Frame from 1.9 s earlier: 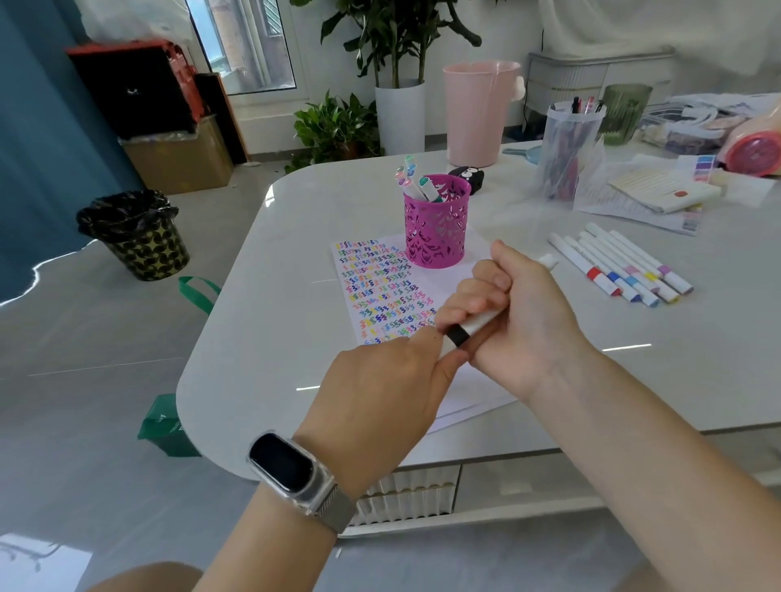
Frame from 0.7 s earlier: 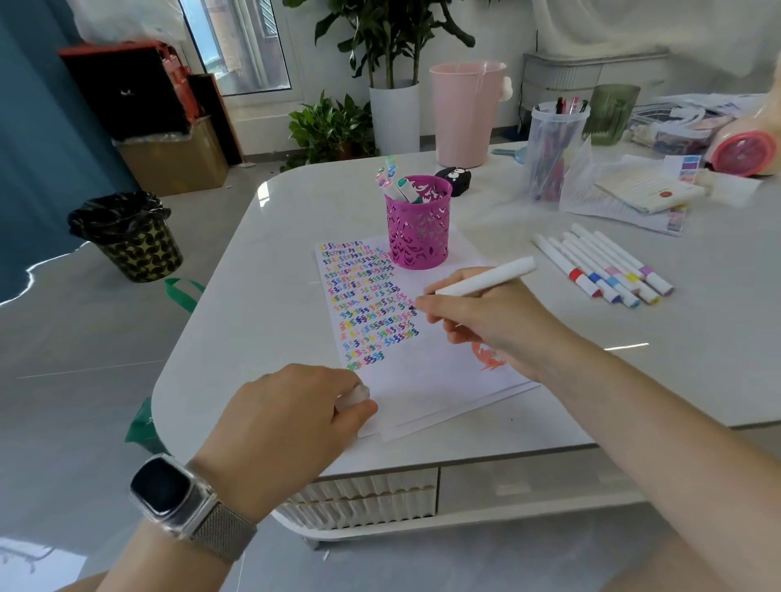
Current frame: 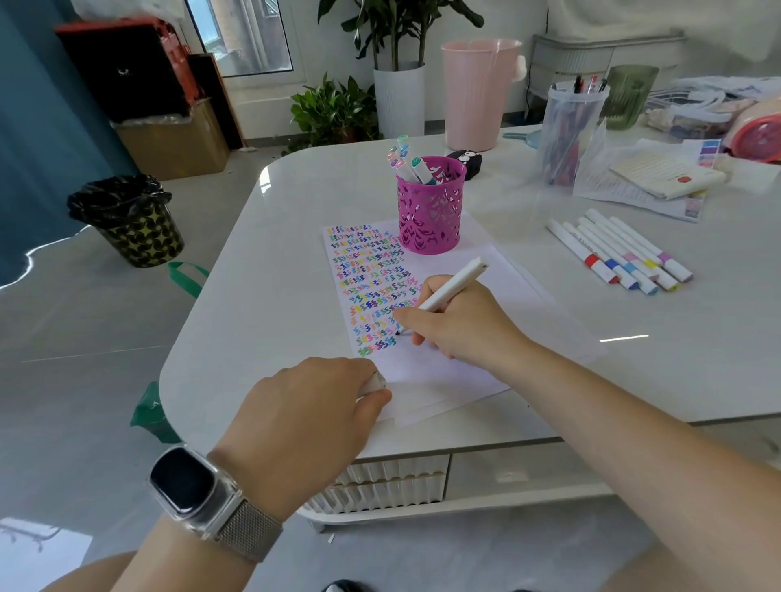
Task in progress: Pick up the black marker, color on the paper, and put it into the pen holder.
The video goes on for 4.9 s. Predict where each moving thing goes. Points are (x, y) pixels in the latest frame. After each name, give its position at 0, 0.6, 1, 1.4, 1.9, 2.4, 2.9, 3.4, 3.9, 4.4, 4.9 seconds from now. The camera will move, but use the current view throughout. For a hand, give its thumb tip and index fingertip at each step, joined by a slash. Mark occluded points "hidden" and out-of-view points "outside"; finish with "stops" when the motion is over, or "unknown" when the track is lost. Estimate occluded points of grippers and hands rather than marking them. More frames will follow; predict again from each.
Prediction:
white marker with black band: (447, 290) (445, 290) (446, 289) (493, 257) (471, 261) (448, 279) (434, 298) (449, 294) (458, 280) (413, 258) (409, 258)
left hand: (390, 366)/(375, 382) (392, 365)/(373, 386) (392, 366)/(372, 387) (390, 363)/(359, 399) (396, 326)/(349, 364) (393, 326)/(362, 360) (396, 333)/(362, 368) (435, 313)/(433, 319) (443, 306)/(445, 319) (403, 270)/(395, 306) (378, 279)/(362, 309)
right hand: (392, 308)/(422, 317) (394, 313)/(422, 319) (395, 313)/(422, 317) (430, 260)/(442, 272) (427, 240)/(416, 277) (408, 282)/(412, 304) (401, 294)/(400, 314) (426, 289)/(410, 311) (429, 270)/(399, 303) (454, 228)/(465, 181) (418, 254)/(402, 222)

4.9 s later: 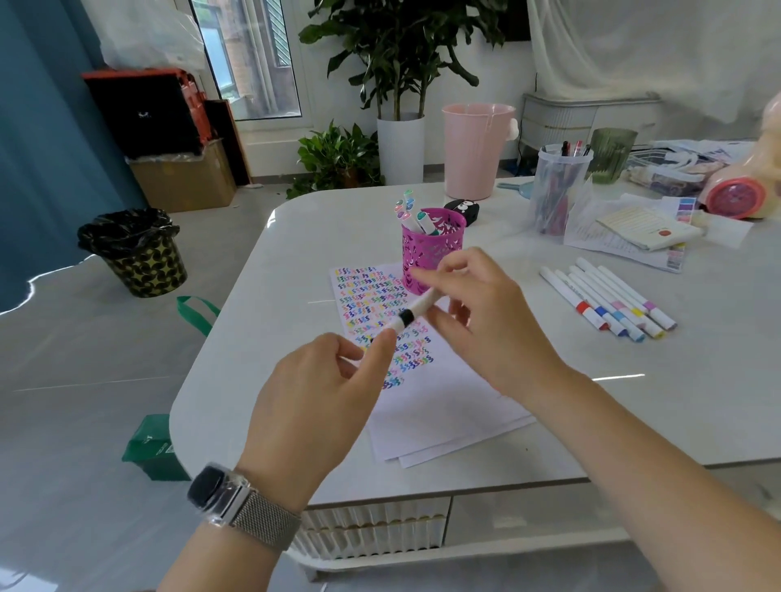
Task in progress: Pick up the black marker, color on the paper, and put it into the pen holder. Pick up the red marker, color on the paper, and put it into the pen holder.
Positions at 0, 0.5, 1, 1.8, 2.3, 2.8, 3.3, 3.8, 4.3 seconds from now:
white marker with black band: (417, 306) (482, 198) (449, 222) stops
white marker with red band: (574, 298) (574, 298) (549, 300) (519, 304) (523, 299) (477, 325) (474, 355) (490, 364) (591, 301)
left hand: (389, 326)/(372, 353) (364, 383)/(361, 372) (352, 383)/(359, 366) (370, 370)/(356, 330) (376, 373)/(369, 338) (451, 410)/(429, 364) (433, 384)/(404, 405) (472, 395)/(437, 417) (427, 411)/(380, 488)
right hand: (423, 301)/(409, 272) (477, 188)/(467, 184) (517, 229)/(491, 186) (536, 316)/(536, 292) (549, 311)/(544, 325) (439, 294)/(456, 341) (456, 297)/(495, 341) (487, 288)/(538, 328) (583, 269)/(624, 285)

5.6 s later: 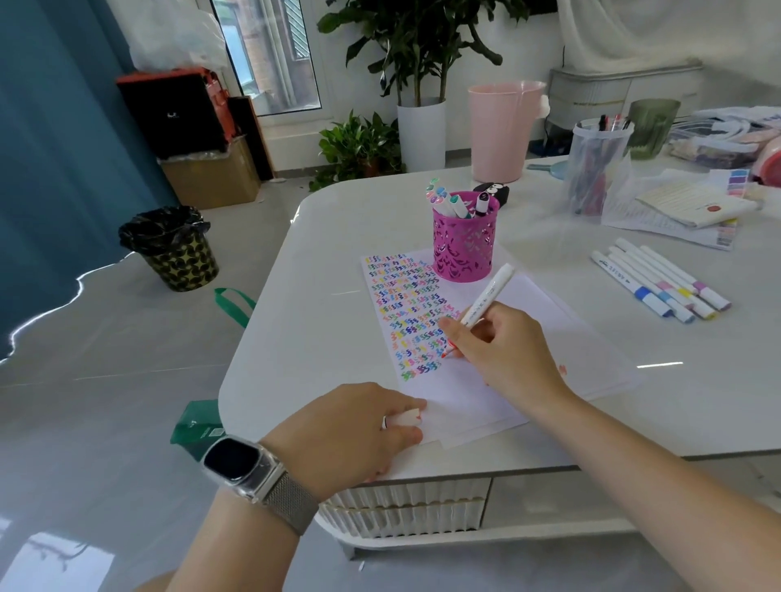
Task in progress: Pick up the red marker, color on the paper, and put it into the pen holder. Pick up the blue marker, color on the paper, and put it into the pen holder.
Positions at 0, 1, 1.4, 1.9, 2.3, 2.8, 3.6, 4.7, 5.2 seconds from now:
white marker with red band: (481, 305) (476, 308) (558, 255) (515, 288) (500, 299) (483, 298) (425, 306) (488, 204) (494, 200)
left hand: (425, 414)/(440, 389) (425, 416)/(441, 393) (429, 372)/(400, 389) (448, 355)/(412, 384) (452, 353)/(420, 381) (431, 339)/(427, 353) (406, 318)/(406, 358) (401, 322)/(406, 314) (410, 325)/(422, 317)
right hand: (441, 316)/(455, 329) (438, 323)/(453, 335) (507, 241)/(505, 268) (479, 292)/(469, 314) (467, 302)/(458, 327) (449, 289)/(443, 323) (470, 313)/(471, 229) (471, 216)/(487, 178) (615, 286)/(604, 259)

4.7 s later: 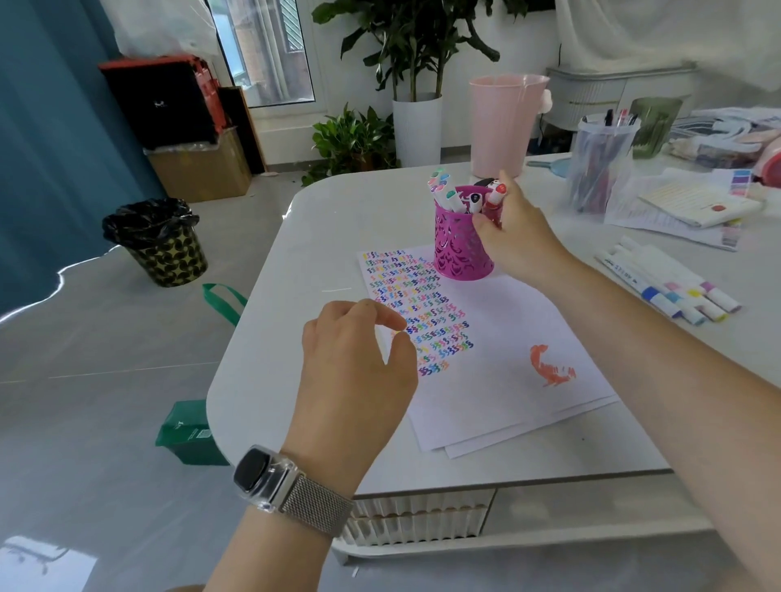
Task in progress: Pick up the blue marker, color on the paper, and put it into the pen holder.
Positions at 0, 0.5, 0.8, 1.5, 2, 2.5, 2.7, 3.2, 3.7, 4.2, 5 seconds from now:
white marker with dark blue band: (637, 284) (637, 284) (619, 277) (535, 294) (578, 307) (606, 336) (615, 337) (599, 320) (653, 277) (559, 290) (509, 315)
left hand: (406, 322)/(411, 313) (415, 325)/(428, 317) (420, 330)/(429, 321) (478, 339)/(469, 351) (513, 349)/(501, 370) (551, 383)/(503, 402) (561, 367)/(521, 423) (543, 349)/(516, 418) (502, 375)/(459, 447) (440, 376)/(423, 395) (431, 386)/(408, 406)
right hand: (476, 210)/(492, 172) (623, 285)/(612, 257) (634, 300)/(630, 284) (458, 316)/(472, 321) (533, 245)/(557, 312) (580, 217)/(615, 295) (569, 234)/(620, 292) (554, 226)/(597, 275) (616, 237)/(669, 254) (541, 241)/(502, 291) (455, 330)/(487, 337)

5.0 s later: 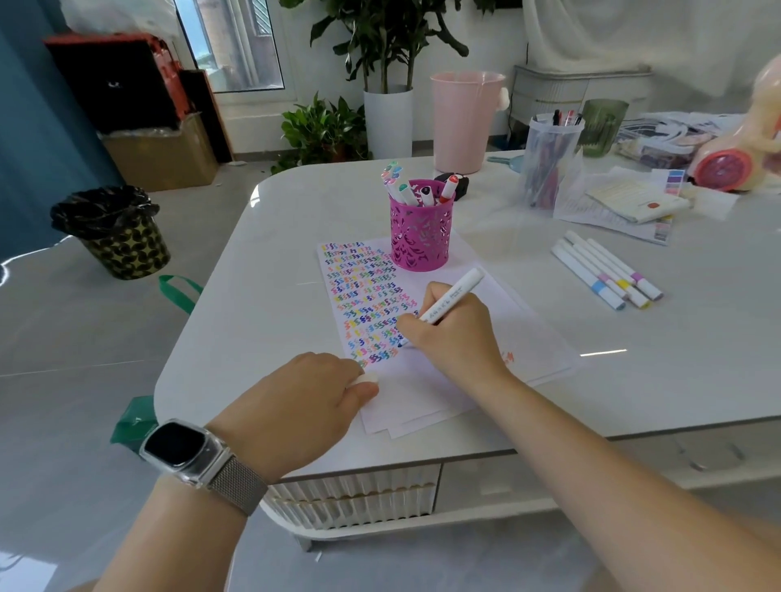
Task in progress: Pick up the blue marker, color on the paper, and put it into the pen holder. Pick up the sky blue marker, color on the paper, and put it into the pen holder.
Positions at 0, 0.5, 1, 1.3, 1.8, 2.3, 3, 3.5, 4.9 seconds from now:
white marker with dark blue band: (444, 303) (439, 305) (439, 302) (477, 263) (464, 275) (439, 287) (425, 324) (437, 291) (423, 194)
left hand: (376, 371)/(356, 391) (374, 371)/(356, 390) (374, 372)/(354, 393) (377, 343)/(368, 357) (384, 319)/(385, 316) (399, 319)/(397, 328) (384, 353)/(366, 370) (397, 319)/(390, 363) (393, 387)/(358, 338)
right hand: (404, 319)/(432, 325) (399, 322)/(428, 328) (398, 319)/(427, 328) (422, 250)/(435, 273) (432, 255)/(415, 283) (404, 275)/(422, 296) (385, 316)/(415, 334) (385, 286)/(424, 307) (434, 195)/(425, 180)

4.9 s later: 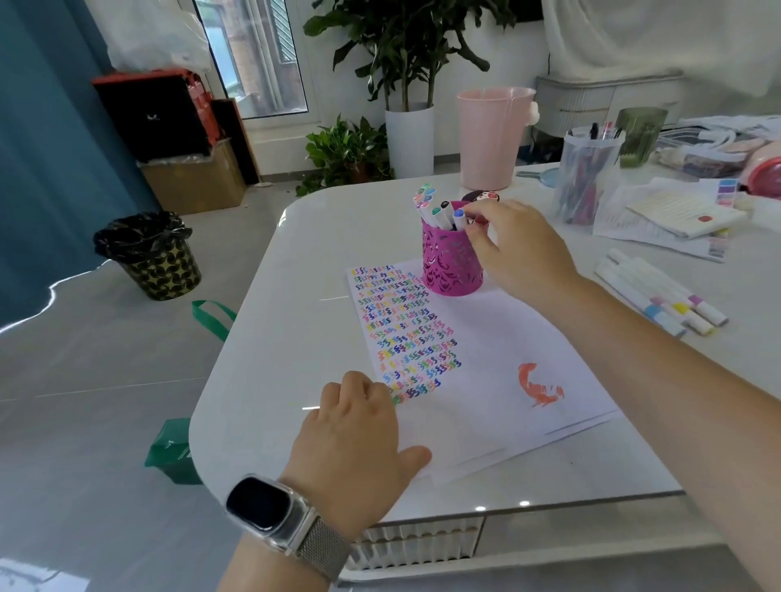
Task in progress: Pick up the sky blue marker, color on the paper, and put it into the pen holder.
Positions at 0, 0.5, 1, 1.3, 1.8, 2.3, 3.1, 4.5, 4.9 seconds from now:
white marker with sky blue band: (639, 302) (639, 302) (635, 304) (621, 287) (544, 353) (615, 384) (672, 413) (564, 333) (528, 329)
left hand: (435, 428)/(395, 372) (440, 428)/(399, 376) (436, 432)/(396, 381) (432, 432)/(392, 377) (475, 369)/(463, 357) (514, 420)/(468, 428) (527, 410)/(483, 430) (401, 379)/(381, 410) (401, 391)/(381, 411)
right hand: (471, 219)/(459, 203) (634, 310)/(642, 293) (618, 301)/(632, 304) (579, 263)/(580, 298) (478, 302)/(482, 319) (521, 280)/(544, 329) (533, 263)/(591, 319) (532, 254)/(464, 295) (453, 310)/(478, 345)

